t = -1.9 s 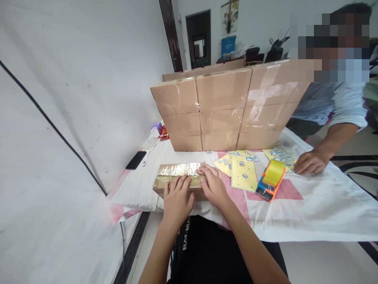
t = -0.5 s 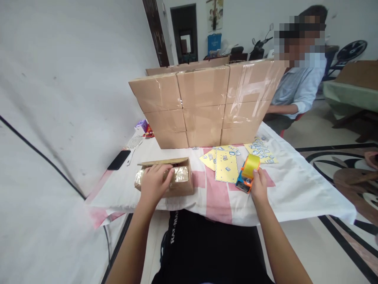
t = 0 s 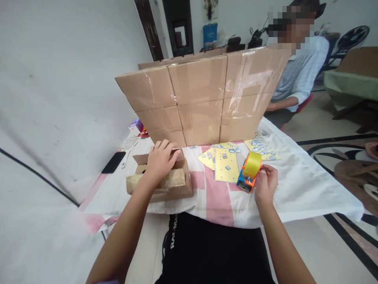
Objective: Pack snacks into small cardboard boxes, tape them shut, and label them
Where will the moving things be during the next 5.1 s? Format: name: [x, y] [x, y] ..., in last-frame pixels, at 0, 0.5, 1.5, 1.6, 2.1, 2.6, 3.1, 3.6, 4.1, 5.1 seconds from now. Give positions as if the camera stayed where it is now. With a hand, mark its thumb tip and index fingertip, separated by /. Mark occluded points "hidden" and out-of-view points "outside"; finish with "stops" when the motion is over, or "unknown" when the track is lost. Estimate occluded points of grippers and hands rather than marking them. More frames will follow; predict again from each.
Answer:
left hand: [178, 151]/[178, 148] [182, 159]/[186, 160] [179, 160]/[179, 163] [179, 164]/[179, 166] [179, 170]/[178, 170] [177, 170]/[177, 169] [187, 165]/[188, 168] [187, 171]/[191, 168] [186, 166]/[184, 171] [187, 159]/[184, 162]
right hand: [262, 171]/[263, 167] [261, 173]/[261, 170] [258, 171]/[262, 168] [258, 171]/[262, 168] [259, 171]/[261, 167] [260, 172]/[262, 166] [254, 169]/[251, 171] [248, 173]/[246, 175] [251, 172]/[248, 172] [250, 171]/[247, 171]

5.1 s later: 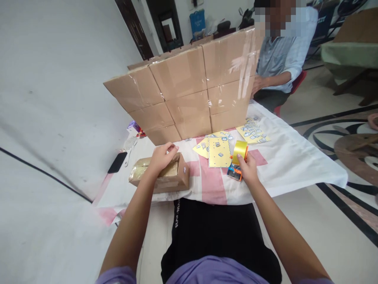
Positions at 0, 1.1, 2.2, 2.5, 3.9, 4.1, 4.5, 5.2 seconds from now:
small taped cardboard box: [160, 174] [171, 158] stops
orange and blue tape dispenser with yellow roll: [238, 161] [234, 164] [208, 179] [207, 179] [208, 181] stops
left hand: [177, 149]/[177, 152] [189, 172]/[189, 176] [208, 189]/[210, 189] [210, 192]/[210, 196] [214, 215]/[208, 213] [214, 216]/[208, 214] [214, 219]/[207, 217] [213, 221]/[207, 218]
right hand: [237, 154]/[236, 154] [239, 154]/[233, 156] [213, 167]/[209, 175] [212, 168]/[210, 176] [215, 167]/[211, 177] [215, 167]/[210, 177] stops

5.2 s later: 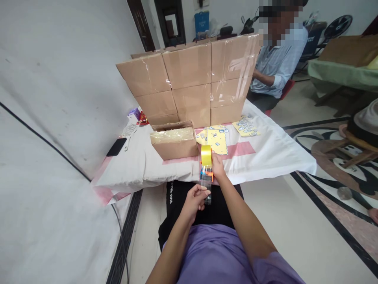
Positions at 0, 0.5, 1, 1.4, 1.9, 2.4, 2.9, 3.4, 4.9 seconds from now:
orange and blue tape dispenser with yellow roll: [206, 163] [207, 163] [207, 162] [206, 163] [210, 167] [212, 170] [213, 170] [213, 171] [215, 175]
left hand: [211, 191]/[204, 192] [211, 190]/[205, 190] [210, 186]/[207, 187] [207, 181]/[207, 185] [208, 184]/[207, 189] [208, 185]/[210, 193] [212, 189]/[209, 190] [212, 191]/[207, 192] [212, 193]/[210, 199]
right hand: [212, 150]/[209, 160] [212, 149]/[209, 159] [212, 149]/[209, 158] [202, 154]/[203, 155] [209, 152]/[209, 154] [213, 154]/[211, 158] [215, 153]/[214, 158] [216, 154]/[213, 159] [218, 155]/[216, 160]

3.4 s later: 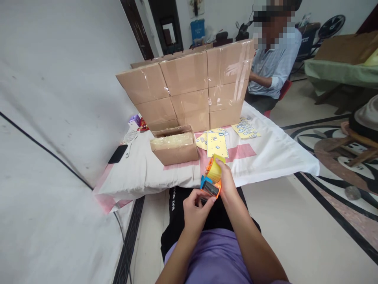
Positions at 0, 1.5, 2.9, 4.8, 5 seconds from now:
orange and blue tape dispenser with yellow roll: [213, 176] [216, 179] [217, 180] hidden [225, 173]
strip of clear tape: [207, 200] [212, 205] [213, 205] [217, 206] [200, 197]
left hand: [214, 196]/[209, 198] [213, 198]/[211, 204] [216, 201]/[211, 205] [216, 206]/[214, 208] [198, 194]/[197, 196]

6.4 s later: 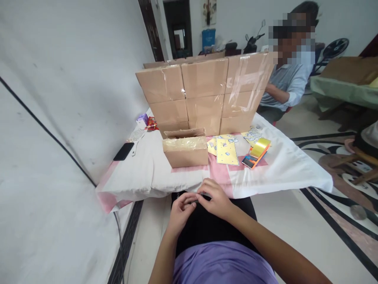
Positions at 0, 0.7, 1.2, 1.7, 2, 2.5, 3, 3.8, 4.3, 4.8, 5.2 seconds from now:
strip of clear tape: [194, 200] [185, 197] [183, 135] [182, 132] [179, 126] [182, 138] [181, 138] [183, 137] [186, 143] stops
left hand: [198, 203]/[197, 197] [165, 170]/[169, 175] [175, 142]/[178, 134] [174, 145]/[178, 142] [174, 146]/[178, 142] [175, 144]/[178, 142] [175, 144]/[178, 142] [175, 145]/[178, 143] [175, 144]/[178, 142] [182, 146]/[180, 141] [192, 153]/[190, 146]
right hand: [197, 194]/[199, 196] [192, 191]/[192, 196] [186, 133]/[189, 139] [181, 132]/[185, 134] [180, 123]/[181, 127] [184, 135]/[186, 137] [183, 135]/[184, 137] [185, 134]/[187, 136] [185, 137]/[187, 140] stops

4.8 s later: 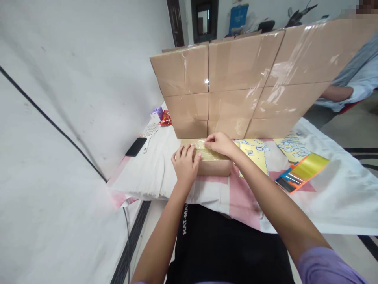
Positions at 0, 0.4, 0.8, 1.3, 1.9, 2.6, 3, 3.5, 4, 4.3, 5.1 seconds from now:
left hand: [199, 154]/[197, 146] [210, 163]/[208, 153] [208, 162]/[208, 155] [208, 164]/[208, 155] [206, 166]/[208, 160] [210, 173]/[211, 159] [208, 171]/[206, 159] [206, 170]/[203, 160] stops
right hand: [205, 144]/[206, 147] [206, 144]/[206, 147] [207, 145]/[208, 144] [202, 149]/[211, 144] [204, 144]/[212, 143] [269, 143]/[266, 153] [254, 157]/[249, 151] [243, 157]/[240, 153] [243, 157]/[238, 155] [242, 158]/[235, 154] [239, 157]/[238, 154]

